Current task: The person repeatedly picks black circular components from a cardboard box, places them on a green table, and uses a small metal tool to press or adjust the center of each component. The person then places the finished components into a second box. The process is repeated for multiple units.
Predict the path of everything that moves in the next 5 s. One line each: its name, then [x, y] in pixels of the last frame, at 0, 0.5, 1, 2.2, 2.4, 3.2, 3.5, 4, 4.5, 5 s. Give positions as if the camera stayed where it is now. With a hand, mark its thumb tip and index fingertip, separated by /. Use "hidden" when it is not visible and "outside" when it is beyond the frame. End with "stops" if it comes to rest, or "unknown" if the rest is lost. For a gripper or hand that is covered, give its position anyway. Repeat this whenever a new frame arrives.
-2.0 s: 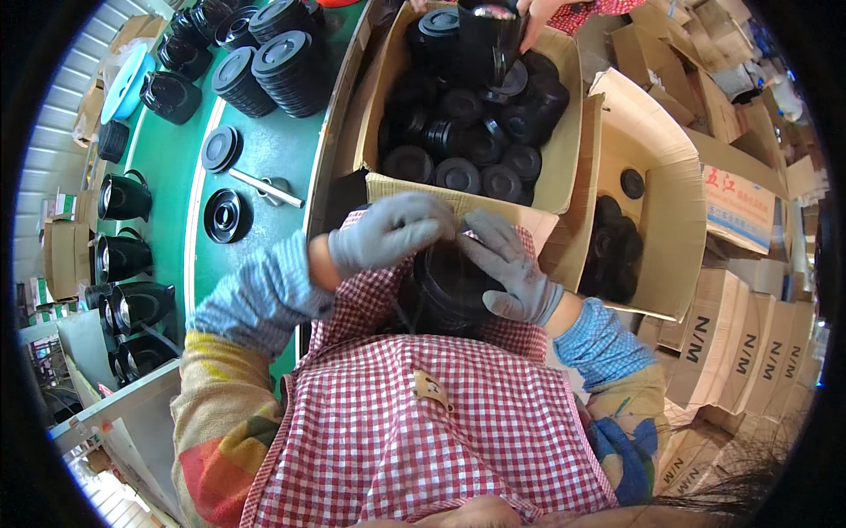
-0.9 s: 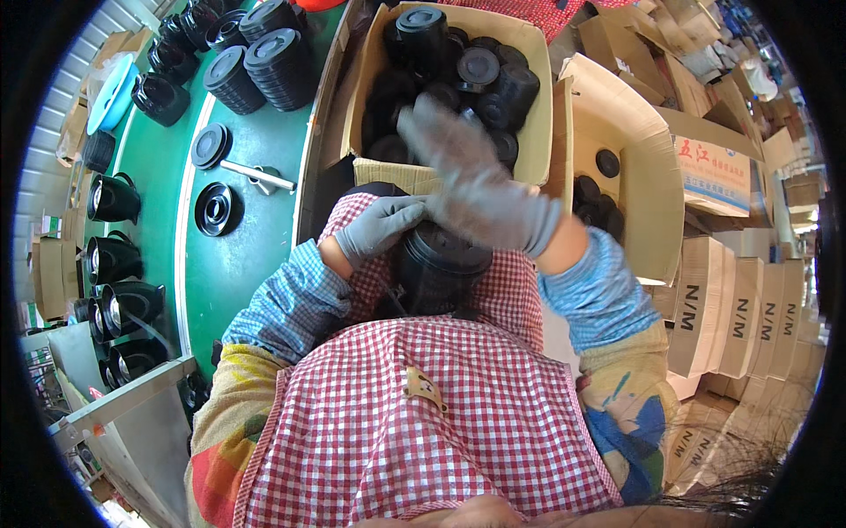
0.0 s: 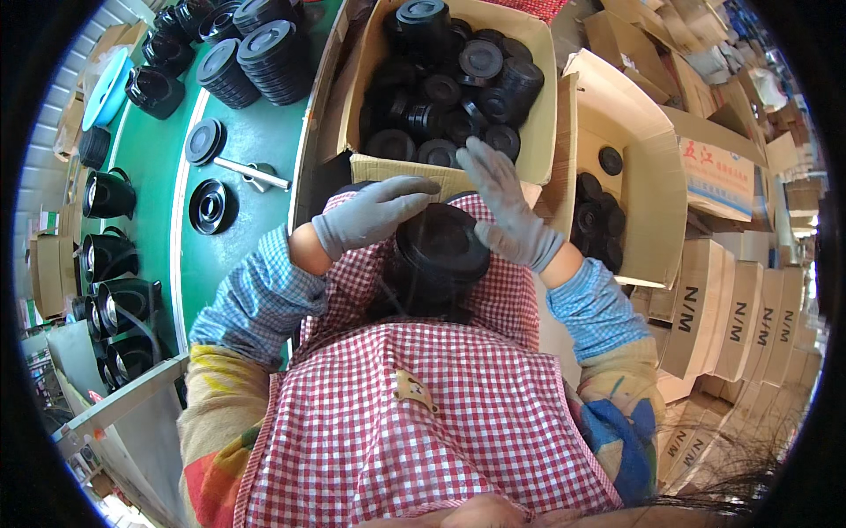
black thermos jug: [430, 275] [429, 274] [400, 277] [422, 272] [405, 267] [429, 273] [432, 283] [430, 286] [387, 216] [267, 184]
round black base cap: [442, 240] [438, 246] hidden [432, 244] [433, 243] [436, 242] [441, 259] [477, 312] hidden hidden
left hand: [419, 210]/[436, 190] [454, 221]/[460, 199] [457, 215]/[473, 207] [456, 245]/[474, 225] [474, 219]/[472, 218] [417, 190]/[422, 183] [391, 254]/[404, 224] [333, 266]/[347, 265] [340, 277]/[348, 249] [240, 251]/[242, 224]
right hand: [475, 226]/[463, 155] [448, 299]/[409, 231] [415, 304]/[377, 248] [453, 289]/[409, 260] [406, 293]/[374, 252] [484, 169]/[480, 135] [443, 254]/[424, 220] [494, 331]/[479, 243] [487, 265]/[492, 189] [435, 241]/[430, 194]

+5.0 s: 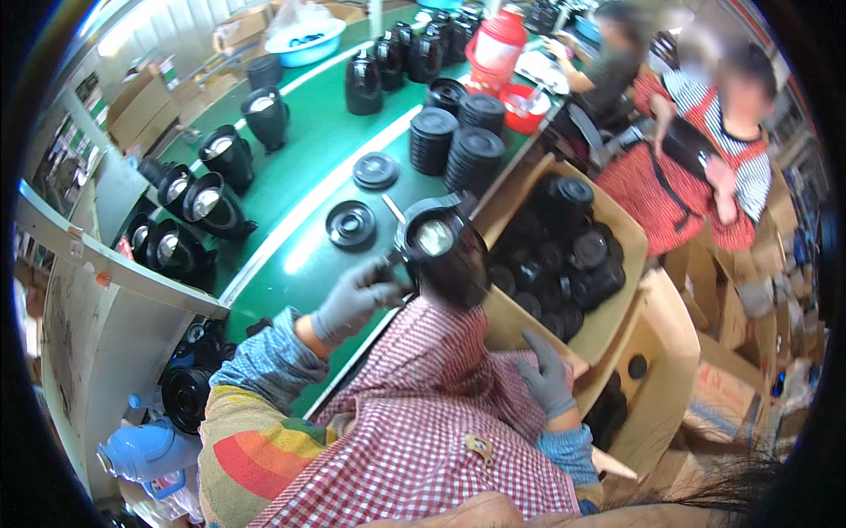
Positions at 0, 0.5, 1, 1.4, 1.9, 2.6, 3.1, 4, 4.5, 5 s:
black thermos jug: [446, 257] [319, 101] [326, 94] stops
black thermos jug: [266, 119] [266, 119] [260, 116] [274, 87] [507, 366] [501, 388] [506, 376] [519, 395] [507, 400] [511, 398]
round black base cap: [481, 144] [481, 144] [481, 144] [481, 144] [481, 144] [481, 144] [476, 143] [547, 367] [521, 383] [523, 378]
left hand: [397, 288]/[405, 269] [322, 103]/[319, 107] [264, 124]/[257, 106] [267, 111]/[270, 95] [468, 324]/[481, 333] [491, 276]/[505, 258] [462, 163]/[465, 139] [532, 346]/[549, 348] [516, 360]/[523, 368] [515, 371]/[523, 371]

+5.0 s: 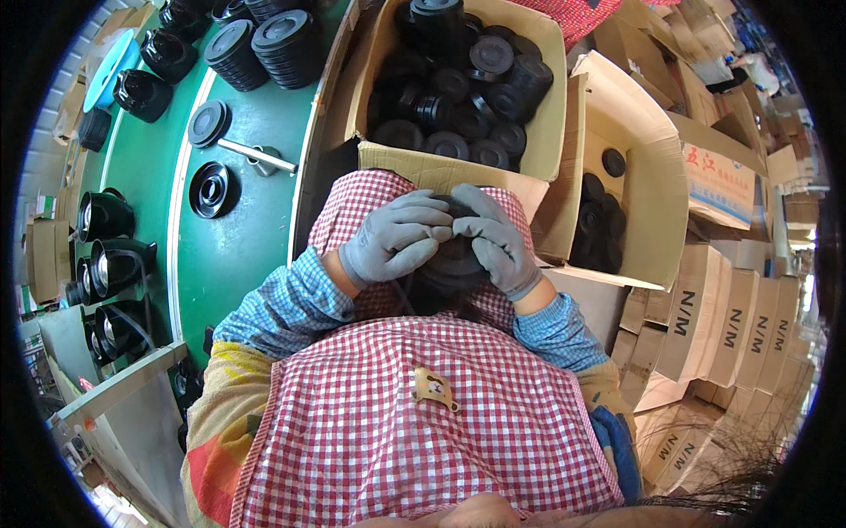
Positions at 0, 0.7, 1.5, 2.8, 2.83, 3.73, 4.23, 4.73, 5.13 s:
black thermos jug: [443, 282] [437, 279] [449, 278] [436, 268] [434, 272] [436, 266] [443, 255] [444, 251] [448, 241]
round black base cap: [449, 248] [444, 240] [454, 243] [446, 236] [445, 240] [451, 217] [455, 215] [453, 214] [459, 208]
left hand: [435, 244]/[448, 237] [415, 228]/[436, 218] [440, 225]/[446, 171] [453, 238]/[476, 230] [455, 238]/[475, 227] [419, 187]/[438, 183] [402, 186]/[434, 162] [435, 188]/[449, 169] [430, 196]/[456, 181]
right hand: [474, 244]/[455, 228] [470, 241]/[469, 194] [476, 213]/[462, 168] [466, 294]/[418, 249] [460, 297]/[414, 252] [505, 203]/[485, 181] [508, 237]/[489, 180] [480, 221]/[471, 187] [500, 215]/[482, 176]

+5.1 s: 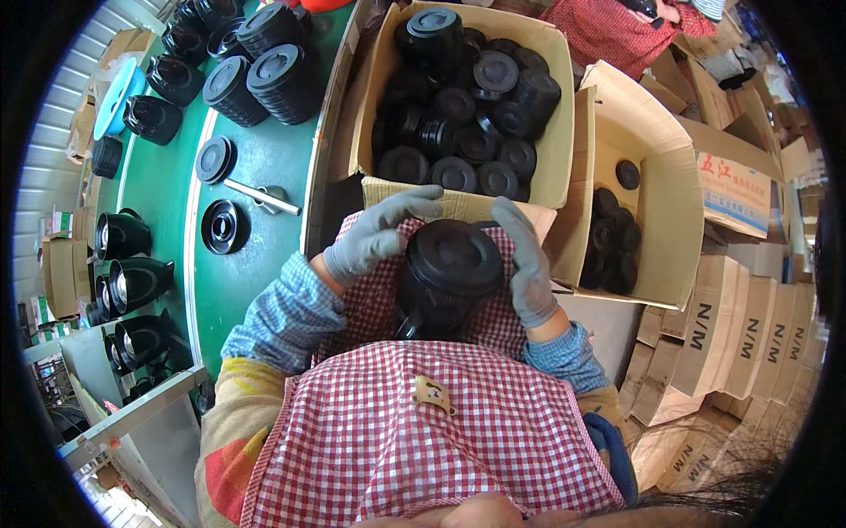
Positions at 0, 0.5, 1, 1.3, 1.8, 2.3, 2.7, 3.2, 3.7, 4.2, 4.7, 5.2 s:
black thermos jug: [443, 290] [444, 287] [446, 290] [450, 279] [443, 297] [443, 296] [446, 300] [447, 314] [452, 321] [441, 311] [447, 297] [430, 298]
round black base cap: [453, 257] [454, 252] [459, 252] [475, 224] [462, 260] [462, 261] [462, 265] [461, 279] [461, 285] [450, 274] [459, 268] [459, 263]
left hand: [422, 250]/[452, 225] [426, 222]/[448, 218] [427, 273]/[458, 226] [430, 203]/[465, 196] [434, 232]/[459, 241] [434, 242]/[457, 246] [433, 246]/[456, 250] [436, 272]/[452, 265] [440, 291]/[453, 277] [430, 241]/[446, 220] [468, 229]/[476, 220] [488, 212]/[482, 204]
right hand: [494, 263]/[480, 218] [488, 263]/[484, 211] [481, 299]/[469, 224] [517, 247]/[479, 209] [490, 301]/[470, 245] [493, 305]/[469, 248] [489, 309]/[465, 253] [491, 313]/[459, 260] [477, 271]/[452, 241] [476, 296]/[459, 237] [473, 311]/[441, 230] [426, 342]/[380, 269]

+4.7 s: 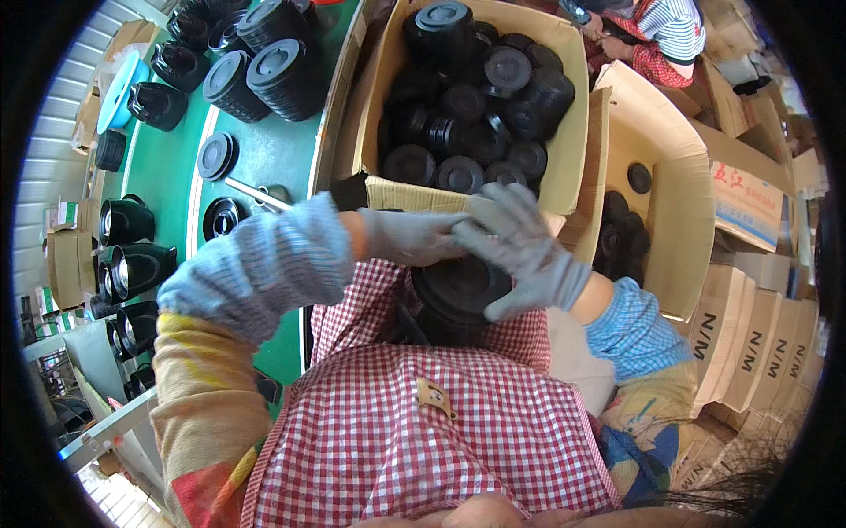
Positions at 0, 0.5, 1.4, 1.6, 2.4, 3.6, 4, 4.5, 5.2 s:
black thermos jug: [447, 312] [430, 310] [451, 295] [436, 309] [422, 302] [433, 305] [449, 318] [317, 271] [140, 146]
round black base cap: [460, 280] [461, 275] [462, 267] hidden hidden hidden [465, 288] [397, 279] hidden
left hand: [472, 239]/[480, 227] [493, 218]/[487, 209] [491, 255]/[495, 251] [510, 244]/[505, 235] [498, 261]/[493, 253] [479, 253]/[474, 241] [369, 279]/[370, 283] [250, 297]/[277, 272] [152, 140]/[152, 147]
right hand: [473, 326]/[442, 242] [424, 355]/[379, 282] [460, 323]/[426, 259] [411, 347]/[371, 278] [415, 341]/[378, 298] [430, 311]/[405, 260] [458, 273]/[445, 240] [435, 316]/[425, 245] [518, 251]/[517, 226]

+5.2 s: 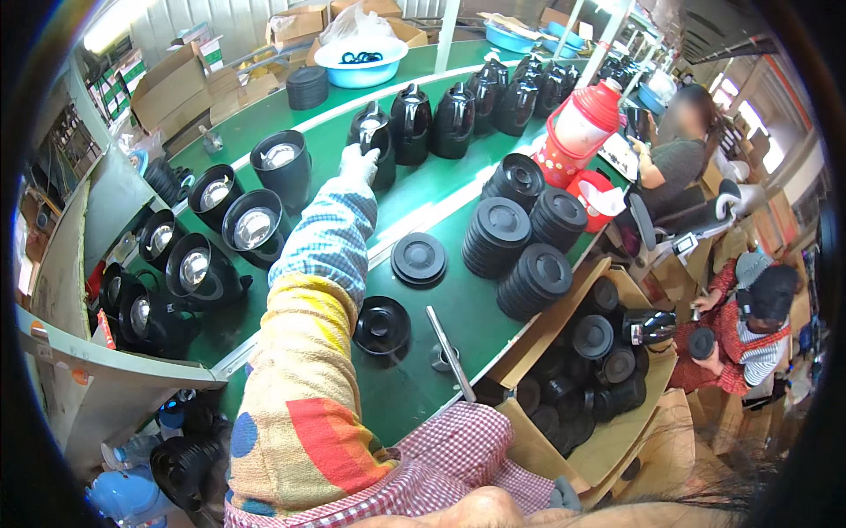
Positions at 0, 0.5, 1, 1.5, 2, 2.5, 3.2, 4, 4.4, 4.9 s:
black thermos jug: [371, 143] [390, 144] stops
black thermos jug: [282, 165] [293, 163] [499, 255] [513, 519] [517, 519] [532, 511] [516, 527] [504, 527] stops
round black base cap: [546, 268] [546, 268] [546, 268] [546, 268] [546, 268] [551, 264] [554, 521] [535, 522] stops
left hand: [382, 152]/[374, 155] [295, 160]/[297, 151] [421, 290]/[439, 267] [490, 487]/[510, 489] [514, 463]/[538, 463] [524, 273]/[538, 254] [549, 499]/[554, 498] [529, 508]/[535, 508] [525, 524]/[535, 515] [528, 514]/[540, 502]
right hand: [549, 498]/[558, 482] [548, 500]/[555, 481] [565, 492]/[577, 473] [547, 513]/[560, 490] [519, 522]/[534, 497] [578, 497]/[586, 479] outside/[552, 514] [539, 519]/[537, 521] [549, 513]/[548, 489] [544, 515]/[550, 495]

